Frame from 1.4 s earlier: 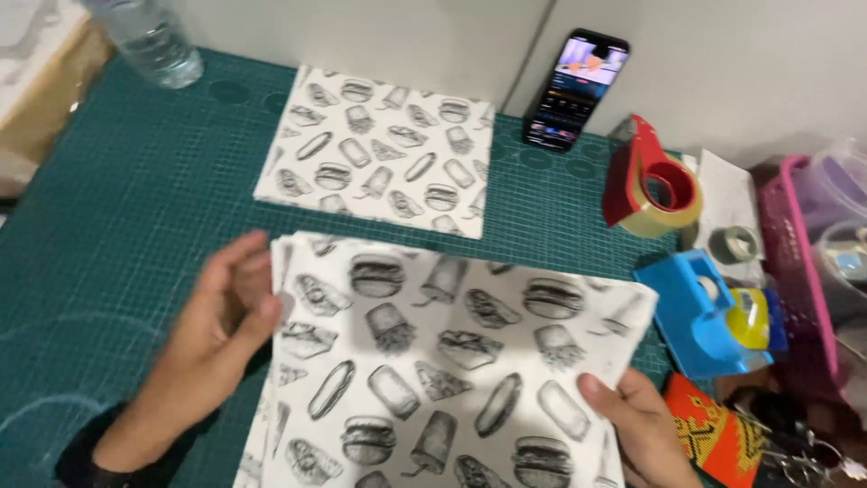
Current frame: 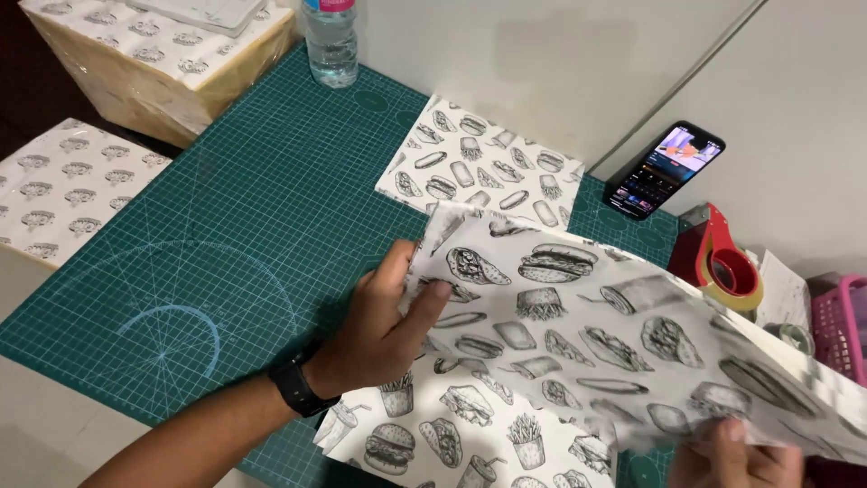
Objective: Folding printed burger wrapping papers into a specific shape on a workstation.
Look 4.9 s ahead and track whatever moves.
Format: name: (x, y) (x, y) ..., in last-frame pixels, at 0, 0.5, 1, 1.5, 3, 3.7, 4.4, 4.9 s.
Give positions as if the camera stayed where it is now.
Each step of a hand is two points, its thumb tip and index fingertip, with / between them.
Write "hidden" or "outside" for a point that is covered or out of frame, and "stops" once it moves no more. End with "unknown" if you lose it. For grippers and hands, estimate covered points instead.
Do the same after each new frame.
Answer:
batch of burger-print wrapping papers: (596, 339) (577, 368) (591, 386) (563, 408) (499, 184) (497, 183) (494, 180) (501, 176)
left hand: (443, 288)/(431, 290) (460, 329)/(449, 282) (467, 347)/(452, 292) (454, 371)/(445, 289) (389, 168)/(397, 169) (402, 195)/(402, 181) (405, 199)/(407, 181) (401, 202)/(404, 174)
right hand: (728, 419)/(768, 375) (728, 428)/(702, 405) (824, 439)/(864, 453) (753, 439)/(738, 414) (553, 188)/(564, 181) (553, 186)/(564, 180) (588, 221)/(608, 203) (555, 272)/(578, 233)

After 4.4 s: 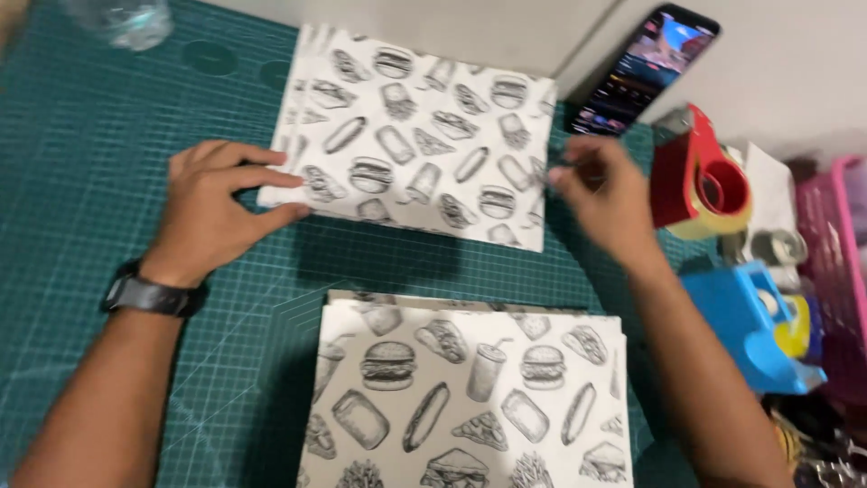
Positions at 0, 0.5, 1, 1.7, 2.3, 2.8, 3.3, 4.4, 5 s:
stack of burger-print wrapping sheets: (467, 427) (467, 427) (467, 427) (467, 427) (467, 427) (467, 427) (467, 427) (475, 453) (472, 438)
left hand: (303, 211)/(297, 186) (300, 213)/(290, 175) (300, 211)/(291, 170) (290, 189)/(286, 160) (577, 355)/(586, 332) (574, 355)/(566, 316) (569, 368)/(573, 331) (580, 365)/(579, 323) (578, 355)/(584, 325)
right hand: (551, 173)/(571, 144) (523, 254)/(542, 199) (522, 254)/(543, 204) (610, 200)/(611, 194) (622, 388)/(646, 359) (614, 385)/(637, 359) (639, 395)/(644, 339) (638, 403)/(659, 376) (608, 378)/(642, 352)

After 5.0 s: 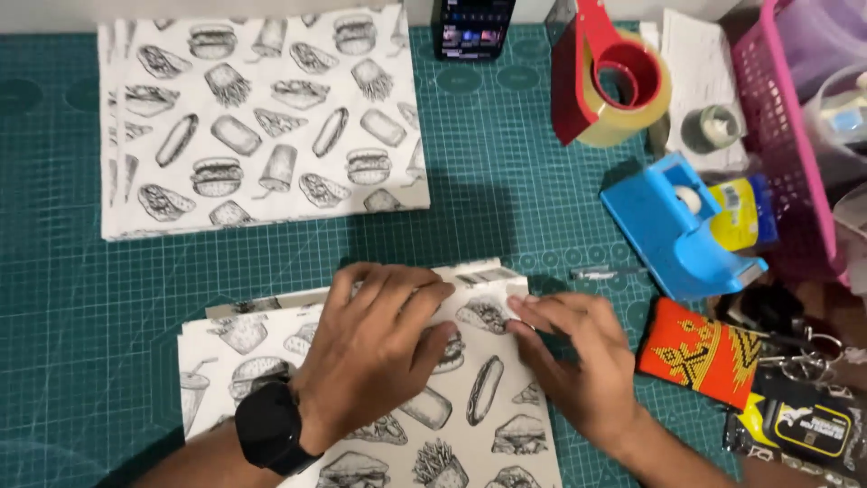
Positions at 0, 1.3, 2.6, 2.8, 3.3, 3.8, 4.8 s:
left hand: (450, 324)/(447, 291) (426, 332)/(444, 338) (440, 333)/(445, 340) (431, 332)/(447, 334) (434, 332)/(452, 334) (437, 329)/(449, 337) (432, 335)/(447, 334)
right hand: (512, 332)/(530, 301) (515, 330)/(535, 296) (514, 328)/(536, 293) (531, 343)/(550, 314) (538, 328)/(550, 302) (523, 326)/(533, 292) (537, 340)/(546, 314)

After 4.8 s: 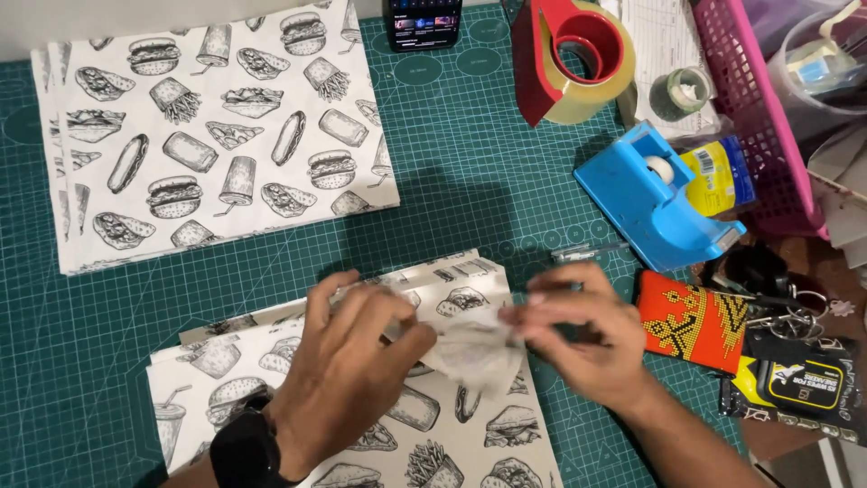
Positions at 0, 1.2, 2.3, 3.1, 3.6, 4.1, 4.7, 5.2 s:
stack of burger-print wrapping sheets: (359, 427) (363, 425) (361, 423) (359, 423) (350, 424) (352, 433) (357, 453) (354, 452)
left hand: (408, 335)/(423, 332) (395, 331)/(420, 336) (415, 336)/(424, 337) (384, 338)/(421, 341) (389, 338)/(420, 338) (384, 334)/(415, 343) (425, 339)/(421, 338) (414, 337)/(423, 345)
right hand: (516, 329)/(522, 302) (495, 321)/(505, 294) (518, 331)/(526, 306) (495, 317)/(505, 295) (496, 320)/(507, 286) (493, 319)/(502, 278) (489, 315)/(499, 283) (486, 319)/(500, 277)

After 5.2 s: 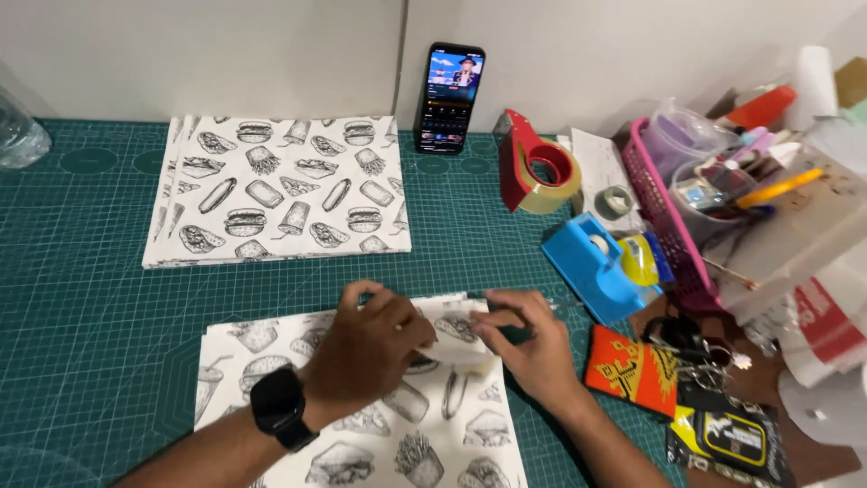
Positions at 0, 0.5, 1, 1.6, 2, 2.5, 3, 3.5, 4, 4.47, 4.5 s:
stack of burger-print wrapping sheets: (359, 427) (360, 410) (359, 401) stops
left hand: (419, 336)/(426, 340) (404, 335)/(426, 332) (392, 341)/(429, 339) (401, 341)/(429, 336) (401, 341)/(427, 339) (401, 342)/(425, 344) (408, 343)/(428, 338) (402, 342)/(427, 337) (394, 340)/(427, 341) (404, 333)/(433, 332) (402, 335)/(431, 336)
right hand: (474, 330)/(486, 295) (481, 330)/(493, 299) (490, 341)/(495, 321) (489, 335)/(494, 317) (479, 331)/(488, 303) (479, 327)/(488, 301) (493, 327)/(495, 308) (483, 335)/(491, 312) (480, 327)/(490, 303) stops

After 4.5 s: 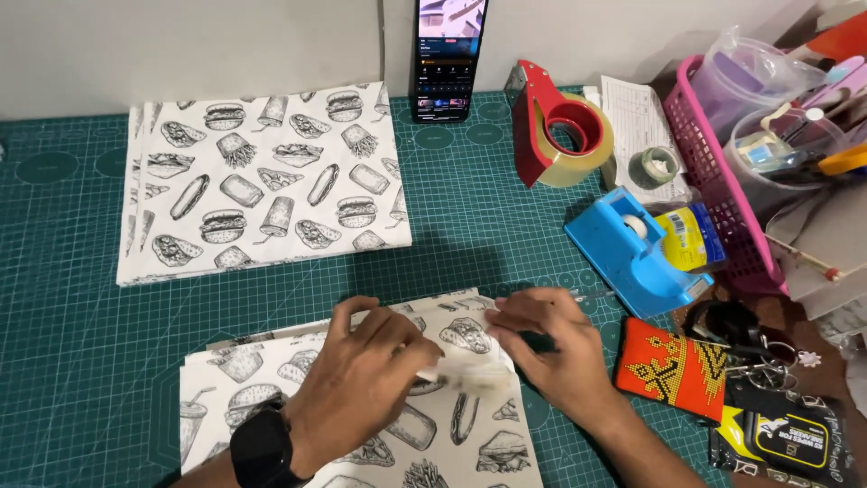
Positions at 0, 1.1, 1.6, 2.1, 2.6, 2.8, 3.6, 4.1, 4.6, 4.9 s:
left hand: (400, 352)/(432, 354) (404, 353)/(432, 355) (400, 352)/(435, 355) (388, 355)/(433, 357) (408, 357)/(435, 359) (385, 352)/(436, 337) (401, 356)/(427, 360) (390, 354)/(426, 355) (382, 357)/(423, 361) (389, 355)/(426, 357)
right hand: (491, 335)/(499, 313) (496, 337)/(504, 308) (507, 336)/(510, 309) (513, 346)/(513, 324) (503, 351)/(506, 333) (495, 340)/(505, 305) (493, 346)/(501, 315) (489, 347)/(491, 318) (509, 345)/(509, 319) (488, 341)/(493, 313)

